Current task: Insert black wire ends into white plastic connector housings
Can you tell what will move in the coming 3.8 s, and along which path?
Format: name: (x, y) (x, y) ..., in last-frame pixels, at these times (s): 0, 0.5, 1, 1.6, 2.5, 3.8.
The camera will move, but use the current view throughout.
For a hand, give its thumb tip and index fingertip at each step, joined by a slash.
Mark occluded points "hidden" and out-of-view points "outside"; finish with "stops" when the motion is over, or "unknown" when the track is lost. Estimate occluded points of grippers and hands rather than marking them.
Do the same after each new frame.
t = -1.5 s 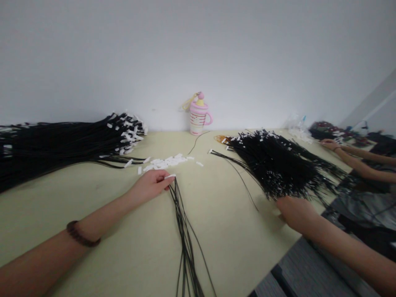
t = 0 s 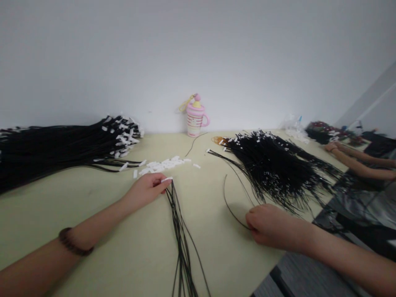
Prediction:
black wire bundle with white connector: (179, 231) (178, 224) (178, 213) (183, 232) (178, 232) (207, 231)
single black wire: (234, 215) (247, 197) hidden hidden hidden hidden
white plastic connector housing: (197, 166) (197, 166) (197, 166) (197, 166) (197, 166) (200, 198)
left hand: (173, 181)/(166, 190) (171, 181)/(164, 191) (170, 179)/(164, 190) (171, 176)/(172, 187) (164, 180)/(168, 180) (191, 204)/(192, 215)
right hand: (256, 229)/(256, 231) (225, 167)/(226, 169) unknown

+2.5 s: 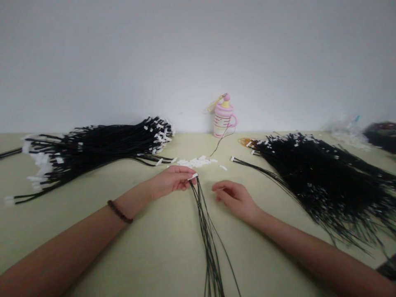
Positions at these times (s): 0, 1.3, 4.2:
black wire bundle with white connector: (207, 233) (239, 240) (236, 233)
white plastic connector housing: (223, 167) (230, 201) (223, 193)
left hand: (195, 178)/(198, 178) (221, 207)/(222, 218) (218, 195)/(218, 201)
right hand: (219, 190)/(215, 190) (236, 203)/(233, 198) (231, 198)/(231, 206)

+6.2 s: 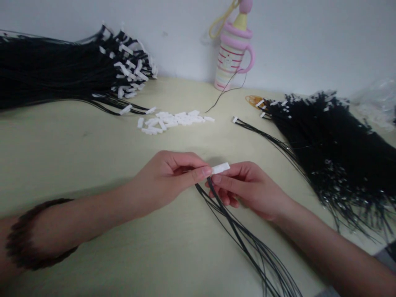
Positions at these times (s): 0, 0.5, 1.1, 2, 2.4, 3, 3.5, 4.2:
black wire bundle with white connector: (238, 233) (238, 231) (232, 228) (228, 224) (228, 224) (229, 226) stops
white plastic connector housing: (220, 168) (222, 170) (214, 156) (213, 156) (215, 158) (215, 160) (217, 166) (218, 156)
left hand: (212, 172)/(214, 180) (215, 173)/(223, 181) (207, 160)/(211, 167) (208, 159)/(207, 168) (206, 165)/(206, 172) (210, 163)/(205, 178) (210, 170)/(210, 179) (207, 162)/(205, 175)
right hand: (212, 178)/(212, 190) (212, 183)/(214, 195) (388, 130)/outside (229, 173)/(235, 190) (228, 173)/(233, 190) (228, 171)/(235, 194) (230, 175)/(229, 183) (228, 187)/(224, 190)

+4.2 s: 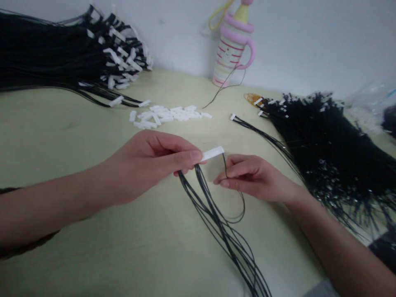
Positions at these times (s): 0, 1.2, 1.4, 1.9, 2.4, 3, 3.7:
black wire bundle with white connector: (222, 228) (220, 238) (214, 234) (217, 235) (213, 226) (211, 227) (212, 235)
white plastic connector housing: (213, 153) (212, 172) (210, 166) (208, 164) (204, 157) (206, 158) (209, 165)
left hand: (203, 159)/(200, 173) (205, 174)/(200, 183) (205, 167)/(200, 177) (204, 165)/(199, 176) (202, 159)/(196, 169) (202, 161)/(197, 170) (204, 168)/(196, 176)
right hand: (224, 186)/(219, 189) (214, 198)/(220, 212) (270, 168)/(256, 155) (364, 95)/(366, 98) (225, 175)/(229, 186) (223, 173)/(228, 186) (220, 177)/(216, 186)

